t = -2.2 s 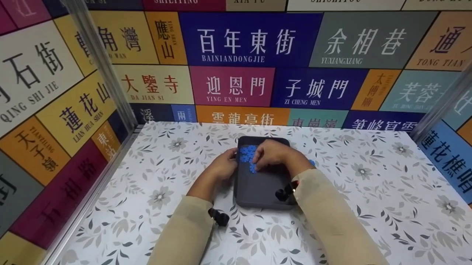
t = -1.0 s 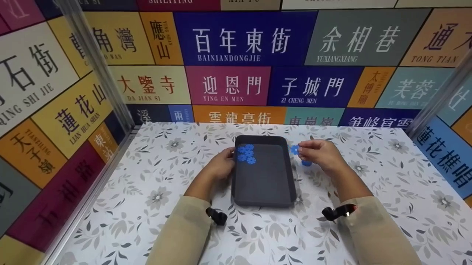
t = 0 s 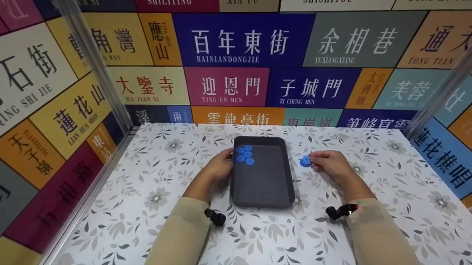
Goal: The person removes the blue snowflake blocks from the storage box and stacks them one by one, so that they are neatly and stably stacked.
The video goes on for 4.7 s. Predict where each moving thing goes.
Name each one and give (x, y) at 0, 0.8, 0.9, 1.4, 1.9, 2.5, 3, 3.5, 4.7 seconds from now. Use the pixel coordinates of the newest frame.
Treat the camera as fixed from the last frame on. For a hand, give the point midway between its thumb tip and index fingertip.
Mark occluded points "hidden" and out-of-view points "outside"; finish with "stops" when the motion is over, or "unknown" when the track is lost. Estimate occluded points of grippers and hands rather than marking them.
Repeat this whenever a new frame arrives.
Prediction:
right hand: (314, 154) (313, 155) (313, 155) (312, 149) (291, 148) (272, 142) (259, 130) (256, 139) (254, 158)

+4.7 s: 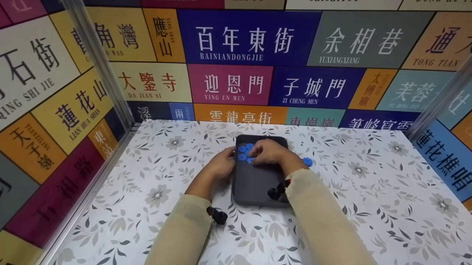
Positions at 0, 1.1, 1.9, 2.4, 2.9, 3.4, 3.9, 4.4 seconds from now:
blue snowflake block: (250, 160) (251, 158) (292, 148) (311, 154) (308, 157) (307, 160) stops
right hand: (255, 157) (256, 152) (299, 142) (318, 148) (316, 151) stops

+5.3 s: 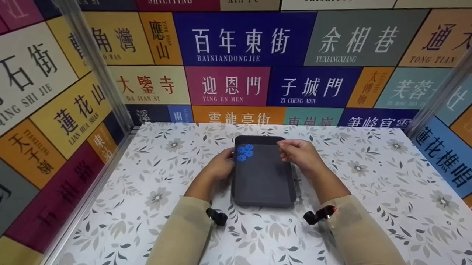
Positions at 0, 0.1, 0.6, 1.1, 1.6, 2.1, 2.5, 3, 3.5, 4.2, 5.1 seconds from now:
blue snowflake block: (249, 153) (249, 153) (249, 153) (249, 153) (249, 153) (249, 153) (247, 153) (249, 153) (249, 153) (260, 133) (310, 149)
right hand: (283, 140) (279, 138) (262, 124) (263, 131) (255, 143) (255, 145) (253, 148) (254, 149) (255, 147) (266, 126) (318, 144)

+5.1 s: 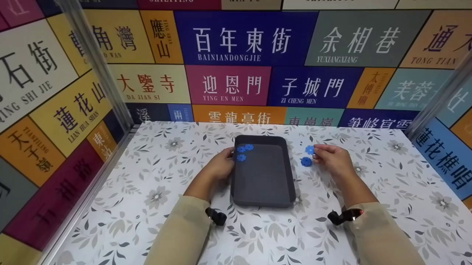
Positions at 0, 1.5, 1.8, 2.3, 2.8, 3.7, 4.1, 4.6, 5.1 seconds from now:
blue snowflake block: (310, 149) (306, 161) stops
right hand: (318, 144) (315, 151) (309, 145) (279, 136) (264, 125) (258, 137) (255, 140) (254, 142) (255, 144)

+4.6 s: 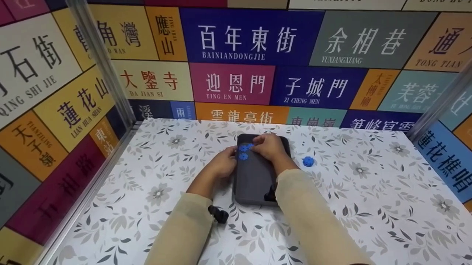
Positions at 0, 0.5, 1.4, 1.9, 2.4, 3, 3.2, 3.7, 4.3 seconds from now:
blue snowflake block: (250, 146) (251, 148) (254, 152) (254, 148) (276, 141) (307, 151) (310, 154) (308, 159) (308, 160)
right hand: (257, 142) (258, 143) (259, 148) (262, 143) (284, 134) (314, 145) (319, 149) (317, 153) (316, 153)

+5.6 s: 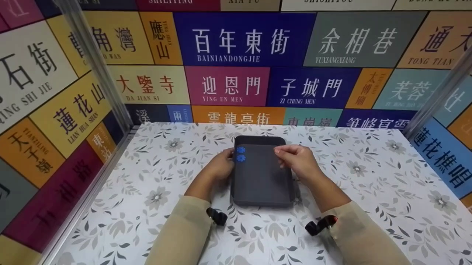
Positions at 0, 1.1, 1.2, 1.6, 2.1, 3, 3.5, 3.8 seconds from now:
right hand: (279, 147) (254, 128) (255, 130) (249, 139) (246, 150) (246, 153) (247, 149) (246, 136)

